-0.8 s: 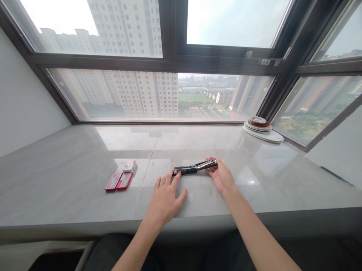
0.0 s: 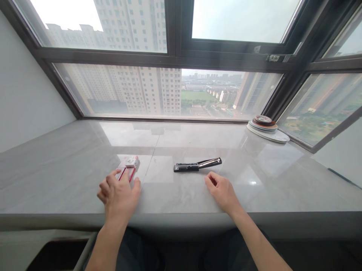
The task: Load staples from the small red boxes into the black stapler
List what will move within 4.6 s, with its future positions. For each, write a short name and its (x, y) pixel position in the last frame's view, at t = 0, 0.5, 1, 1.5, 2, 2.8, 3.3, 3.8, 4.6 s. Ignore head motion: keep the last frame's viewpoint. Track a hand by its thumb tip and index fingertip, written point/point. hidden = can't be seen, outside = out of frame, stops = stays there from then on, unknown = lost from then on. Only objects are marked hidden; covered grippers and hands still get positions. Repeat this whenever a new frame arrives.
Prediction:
small red staple box: (130, 175) (180, 184) (199, 183) (187, 183) (197, 183) (191, 186) stops
silver strip of staples: hidden hidden hidden (186, 176) (198, 181) (186, 176) (180, 174) hidden hidden
left hand: (139, 178)/(133, 171) (177, 190)/(179, 179) (186, 189)/(188, 178) (185, 189)/(189, 174) (184, 186)/(186, 178) (181, 172)/(181, 165) (185, 179)/(183, 173) stops
right hand: (207, 178)/(210, 187) (196, 181)/(197, 189) (205, 180)/(212, 186) (193, 181)/(195, 185) (205, 184)/(204, 179) (185, 184)/(184, 184) (183, 172)/(181, 173) (189, 173)/(191, 177) (202, 162)/(202, 159)

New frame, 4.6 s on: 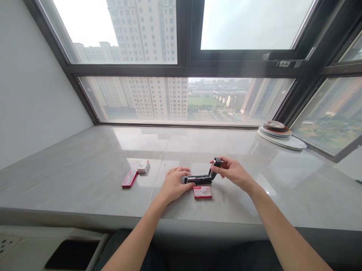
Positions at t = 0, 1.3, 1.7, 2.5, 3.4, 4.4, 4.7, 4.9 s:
small red staple box: (203, 192) (184, 186) (182, 194) (198, 189) (202, 195) stops
small red staple box: (130, 179) (130, 179) (130, 179) (130, 179) (188, 184) (199, 189) stops
small red staple box: (135, 166) (135, 166) (135, 166) (135, 166) (135, 166) (135, 184) (189, 184) (198, 185)
left hand: (194, 184)/(193, 178) (191, 192)/(194, 173) (177, 202)/(183, 187) (193, 189)/(190, 173) (193, 195)/(187, 179) (140, 190)/(138, 178) (190, 194)/(190, 178) (203, 198)/(202, 177)
right hand: (212, 168)/(211, 165) (208, 173)/(209, 174) (207, 175)/(209, 178) (203, 176)/(205, 176) stops

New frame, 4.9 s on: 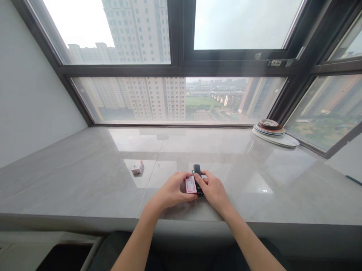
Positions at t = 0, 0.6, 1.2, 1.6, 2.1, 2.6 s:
black stapler: (198, 178) (198, 179) (198, 180) (204, 177) (258, 176) (262, 176)
small red staple box: (189, 194) (189, 194) (190, 196) (196, 192) (256, 188) (262, 189)
small red staple box: (190, 188) (190, 188) (191, 191) (197, 189) (255, 185) (260, 186)
small red staple box: (191, 184) (190, 184) (190, 184) (198, 183) (253, 180) (258, 181)
small white patterned box: (137, 167) (137, 167) (189, 170) (195, 169) (244, 167) (250, 168)
left hand: (195, 197)/(195, 176) (141, 158)/(136, 158) (186, 166)/(186, 173) (192, 168)/(193, 172) (241, 170)/(234, 163) (248, 169)/(245, 166)
right hand: (197, 175)/(198, 176) (197, 195)/(206, 174) (193, 201)/(195, 182) (200, 196)/(200, 187) (254, 193)/(252, 189) (262, 195)/(255, 184)

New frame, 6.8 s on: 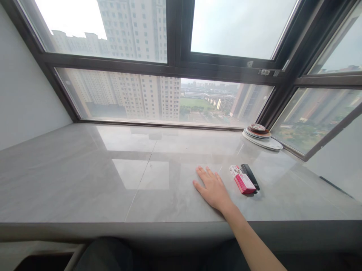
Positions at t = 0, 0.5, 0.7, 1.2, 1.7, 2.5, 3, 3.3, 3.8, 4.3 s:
right hand: (196, 182)/(197, 169) (196, 182)/(197, 170) (196, 182)/(197, 169) (196, 183)/(197, 169) (193, 184)/(197, 171) (192, 185)/(197, 170) (192, 184)/(197, 171) (192, 184)/(197, 171) (197, 183)/(197, 173) (257, 166)/(254, 159)

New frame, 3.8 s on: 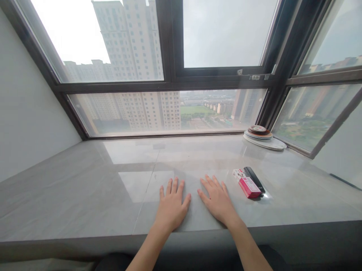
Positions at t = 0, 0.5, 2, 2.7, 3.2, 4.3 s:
black stapler: (255, 181) (255, 181) (202, 187) (202, 187) (202, 186) (183, 188)
small red staple box: (250, 190) (250, 190) hidden hidden (147, 195) (146, 195)
small red staple box: (250, 186) (250, 186) (175, 189) (163, 177) stops
small white patterned box: (239, 175) (239, 175) (178, 179) (175, 177) stops
left hand: (188, 196)/(185, 182) (188, 196)/(185, 182) (179, 192)/(174, 181) (168, 177)/(164, 174) (152, 195)/(151, 188) (188, 214)/(188, 197)
right hand: (201, 191)/(200, 180) (258, 169)/(255, 162) (197, 189)/(205, 168) (198, 188)/(204, 170) (199, 189)/(204, 170) (179, 190)/(182, 184)

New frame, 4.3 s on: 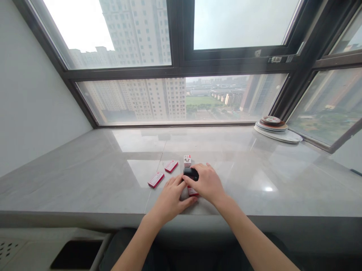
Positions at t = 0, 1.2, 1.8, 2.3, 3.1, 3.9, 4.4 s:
black stapler: (191, 175) (210, 173) stops
small red staple box: (193, 192) (196, 189) (200, 188) (195, 189) (191, 188) (199, 189) (196, 190)
left hand: (196, 198)/(196, 183) (191, 196)/(191, 187) (190, 196)/(192, 184) (191, 194)/(193, 184) (189, 193)/(190, 186) (185, 184)/(183, 188) (191, 188)/(190, 187)
right hand: (187, 176)/(190, 171) (202, 185)/(207, 195) (205, 177)/(204, 175) (194, 174)/(192, 176) (194, 191)/(194, 194) (209, 193)/(207, 186) (213, 187)/(217, 185)

